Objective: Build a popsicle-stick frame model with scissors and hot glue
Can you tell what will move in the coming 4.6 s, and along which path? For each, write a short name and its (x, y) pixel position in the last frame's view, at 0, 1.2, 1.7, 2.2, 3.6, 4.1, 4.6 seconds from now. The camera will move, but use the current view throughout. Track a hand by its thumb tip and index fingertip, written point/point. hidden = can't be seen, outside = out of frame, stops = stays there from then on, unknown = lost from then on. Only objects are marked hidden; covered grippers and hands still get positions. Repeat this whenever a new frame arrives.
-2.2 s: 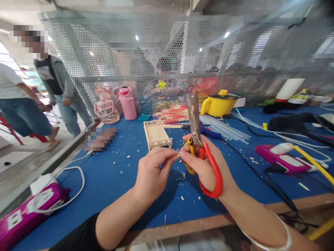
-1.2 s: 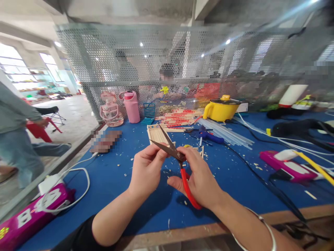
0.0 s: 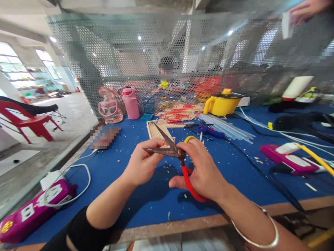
scissors with red and yellow handles: (182, 158) (183, 156) (185, 160) (261, 196) (218, 163) stops
wooden stick frame model: (158, 132) (158, 132) (158, 132) (158, 132) (161, 143) (164, 145) (163, 145)
blue hot glue gun: (210, 130) (210, 130) (210, 130) (210, 130) hidden (222, 136) (222, 137)
left hand: (170, 148)/(173, 152) (169, 145)/(171, 146) (169, 144)/(170, 147) (159, 138)/(160, 141) (151, 138)/(154, 143) (153, 141)/(157, 143) (153, 141)/(156, 143)
right hand: (167, 181)/(175, 148) (169, 180)/(174, 148) (173, 167)/(178, 151) (251, 187)/(262, 194) unknown

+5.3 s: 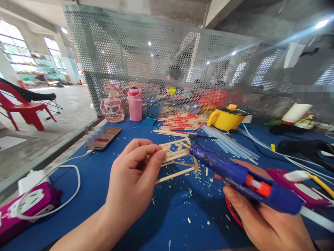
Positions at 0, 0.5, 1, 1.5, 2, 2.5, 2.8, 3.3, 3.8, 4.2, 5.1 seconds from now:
blue hot glue gun: (243, 178) (245, 182) (255, 178) (249, 176) (250, 175) (268, 173) (235, 130) (207, 142) hidden hidden (216, 145)
left hand: (163, 152)/(165, 155) (163, 152)/(165, 154) (163, 153)/(165, 156) (162, 154)/(165, 156) (163, 154)/(166, 155) (163, 154)/(165, 155) (163, 154)/(164, 155) (165, 157)/(166, 157) (166, 157)/(170, 155) (164, 158)/(169, 155) (174, 150)/(170, 151)
right hand: (226, 185)/(222, 164) (225, 187)/(225, 169) (234, 185)/(229, 164) (230, 182)/(228, 163) (230, 182)/(228, 161) (244, 173)/(244, 157) (237, 139)/(237, 126) (211, 145)/(211, 137) (191, 157)/(181, 155) (181, 151)/(175, 153) (201, 165)/(198, 165)

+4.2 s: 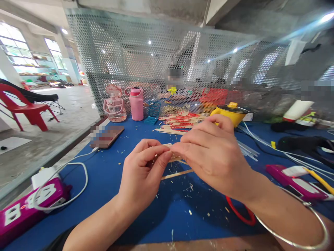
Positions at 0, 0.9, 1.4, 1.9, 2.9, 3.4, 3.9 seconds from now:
left hand: (167, 154)/(171, 151) (175, 146)/(172, 147) (174, 147)/(172, 148) (174, 149)/(172, 150) (170, 151)/(164, 145) (179, 148)/(167, 121) (178, 149)/(169, 122)
right hand: (181, 147)/(176, 149) (201, 160)/(198, 160) (199, 146)/(193, 148) (198, 147)/(190, 151) (194, 153)/(193, 146) (192, 158)/(192, 150) (191, 160)/(193, 154)

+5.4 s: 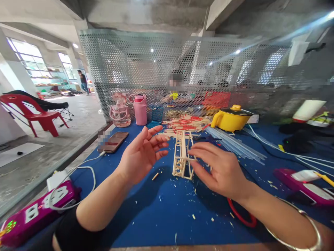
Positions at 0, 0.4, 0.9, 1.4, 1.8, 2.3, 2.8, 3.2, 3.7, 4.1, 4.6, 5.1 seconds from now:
tiny wooden stick piece: hidden hidden (198, 177) (180, 164) (176, 162) (177, 161) (178, 159) (180, 160) hidden hidden hidden hidden
left hand: (147, 126)/(162, 127) (162, 134)/(167, 130) (165, 153)/(167, 155) (177, 165)/(177, 165) (175, 163)/(177, 159) (177, 163)/(180, 159) (177, 161)/(178, 159) (178, 160)/(179, 159) (176, 160)/(179, 158) (176, 161)/(180, 159) (176, 160)/(179, 156) (176, 165)/(173, 144)
right hand: (193, 158)/(187, 153) (191, 155)/(187, 153) (200, 178)/(201, 175) (186, 165)/(183, 165) (180, 163)/(177, 161) (181, 164)/(177, 160) (182, 165)/(177, 160) (185, 164)/(180, 159) (199, 161)/(195, 153) (185, 161)/(180, 156) (181, 158)/(179, 160) (186, 160)/(178, 152)

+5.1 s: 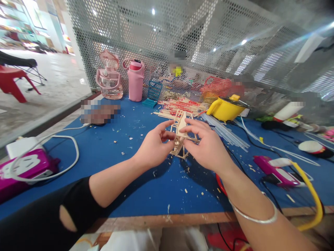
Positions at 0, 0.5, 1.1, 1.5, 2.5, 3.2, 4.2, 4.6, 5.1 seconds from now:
tiny wooden stick piece: hidden hidden hidden hidden hidden hidden (179, 138) (183, 142) (203, 179)
left hand: (176, 143)/(175, 122) (181, 142)/(177, 123) (158, 133)/(159, 114) (226, 246)/(238, 248) unknown
right hand: (187, 140)/(180, 130) (191, 145)/(183, 129) (220, 142)/(233, 114) outside/(227, 189) (301, 200)/(268, 155) (197, 155)/(194, 158) (190, 142)/(185, 142) (189, 145)/(186, 145) (203, 182)/(206, 186)

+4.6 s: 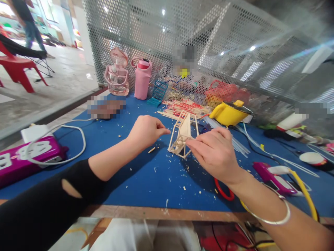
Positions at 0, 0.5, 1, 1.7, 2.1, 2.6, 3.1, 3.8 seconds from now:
tiny wooden stick piece: (185, 142) (202, 178) hidden hidden hidden (180, 178) (188, 176) (183, 139)
left hand: (169, 132)/(164, 133) (173, 143)/(181, 142) (190, 181)/(176, 185) (168, 165)/(163, 172) (170, 180)/(184, 172) (180, 171)/(179, 180) (189, 173)/(181, 184) (184, 147)/(179, 115)
right hand: (191, 145)/(188, 144) (202, 181)/(204, 184) (204, 176)/(205, 182) (190, 186)/(188, 185) (197, 182)/(193, 179) (191, 188)/(195, 180) (189, 185)/(189, 182) (189, 141)/(186, 142)

